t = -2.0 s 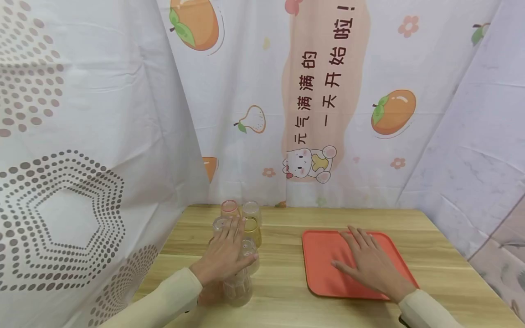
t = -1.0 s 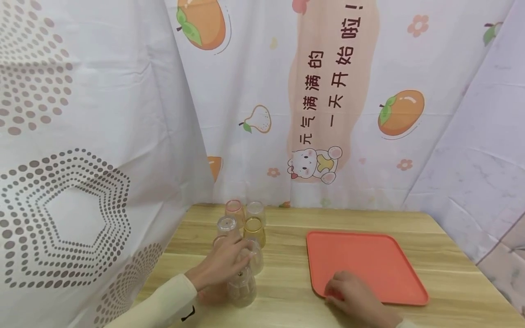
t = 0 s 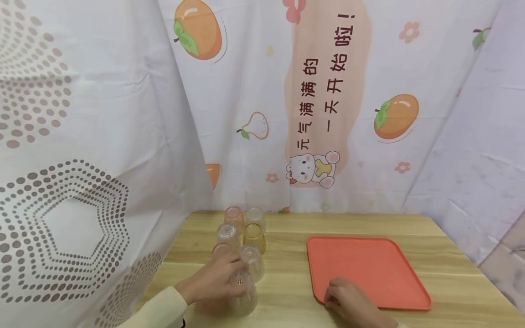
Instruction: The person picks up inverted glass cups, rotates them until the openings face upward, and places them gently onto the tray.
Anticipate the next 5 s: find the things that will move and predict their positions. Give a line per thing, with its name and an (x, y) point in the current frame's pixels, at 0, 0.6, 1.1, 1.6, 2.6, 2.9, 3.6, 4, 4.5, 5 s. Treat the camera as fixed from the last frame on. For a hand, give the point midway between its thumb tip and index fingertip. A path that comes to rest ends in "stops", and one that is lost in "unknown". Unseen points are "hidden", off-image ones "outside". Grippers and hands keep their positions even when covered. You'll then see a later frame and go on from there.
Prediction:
clear glass cup: (243, 296) (242, 295) (242, 295) (244, 297) (259, 286) (265, 282) (272, 280) (280, 277) (289, 277) (294, 276)
left hand: (245, 285) (244, 292) (243, 290) (244, 291) (259, 283) (260, 279) (267, 275) (271, 270) (277, 272) (279, 275)
right hand: (326, 311) (325, 312) (324, 312) (325, 312) (324, 313) (325, 313) (323, 310) (308, 294) (306, 285) (309, 280)

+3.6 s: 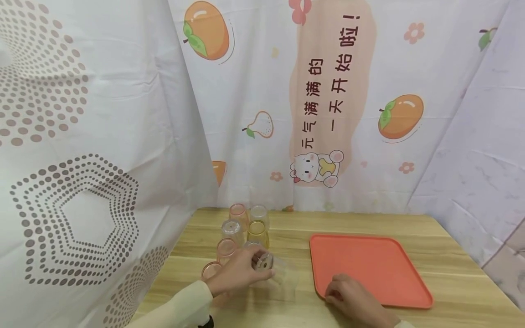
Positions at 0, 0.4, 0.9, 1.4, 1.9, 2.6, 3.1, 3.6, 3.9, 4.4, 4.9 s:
clear glass cup: (276, 274) (284, 271) (293, 272) (297, 271) (305, 268) (332, 250) (345, 248) (359, 244) (367, 244) (377, 244) (387, 242)
left hand: (271, 269) (275, 264) (280, 266) (283, 269) (289, 275) (300, 292) (308, 296) (311, 298) stops
right hand: (325, 304) (311, 288) (309, 280) (311, 275) (319, 271) (344, 256) (357, 256) (369, 253) (376, 251) (386, 250) (396, 248)

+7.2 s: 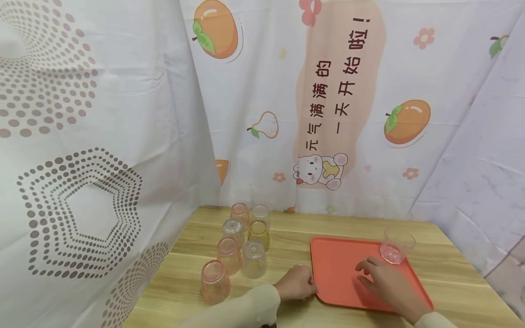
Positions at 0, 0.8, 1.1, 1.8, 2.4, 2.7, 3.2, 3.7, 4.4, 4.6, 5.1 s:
pink glass cup: (215, 282) (215, 282) (215, 282) (215, 282) (215, 282) (215, 282) (215, 282) (219, 282) (220, 287) (222, 288) (229, 286)
left hand: (312, 296) (313, 297) (312, 297) (290, 277) (256, 267) (236, 266) (220, 267) (218, 275) (217, 281) (220, 283) (227, 280)
right hand: (358, 280) (333, 304) (331, 311) stops

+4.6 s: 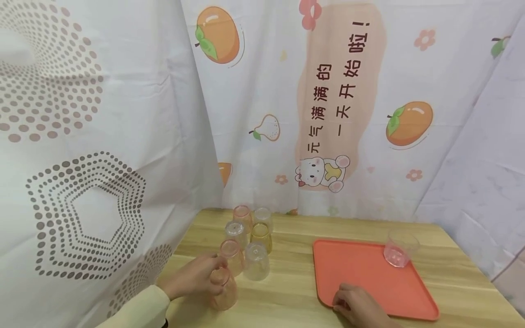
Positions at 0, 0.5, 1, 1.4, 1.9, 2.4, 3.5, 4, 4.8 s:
pink glass cup: (223, 289) (230, 287) (238, 287) (245, 289) (255, 290) (264, 286) (280, 290) (287, 288) (306, 286)
left hand: (222, 285) (229, 282) (236, 283) (244, 284) (252, 283) (261, 281) (276, 280) (283, 279) (298, 282)
right hand: (333, 314) (333, 315) (334, 315) (334, 315) (334, 315) (334, 315) (334, 315) (330, 311) (323, 293)

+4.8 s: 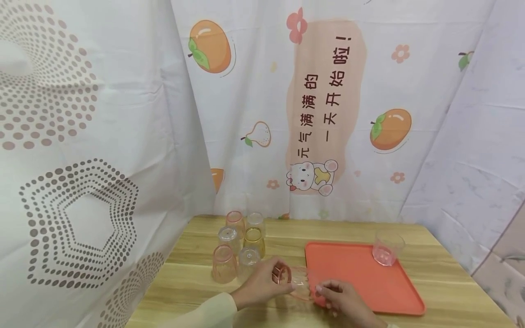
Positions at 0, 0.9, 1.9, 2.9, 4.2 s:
pink glass cup: (298, 282) (326, 287) (347, 269) (383, 265) (400, 271)
left hand: (291, 283) (298, 294) (307, 296) stops
right hand: (315, 293) (337, 282) (359, 271) (389, 272) (396, 271)

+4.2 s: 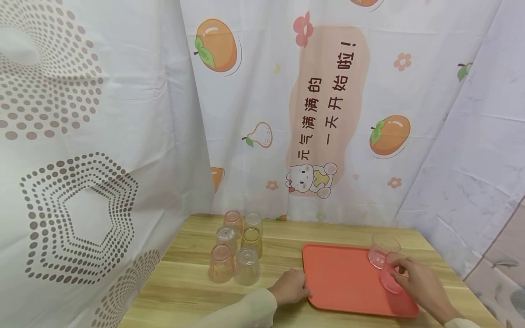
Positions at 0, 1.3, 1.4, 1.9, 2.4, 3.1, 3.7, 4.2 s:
left hand: (306, 300) (305, 298) (305, 298) (306, 299) (305, 299) (288, 285) (263, 270) (252, 266)
right hand: (393, 275) (344, 304) (340, 307) (327, 315) (320, 315) stops

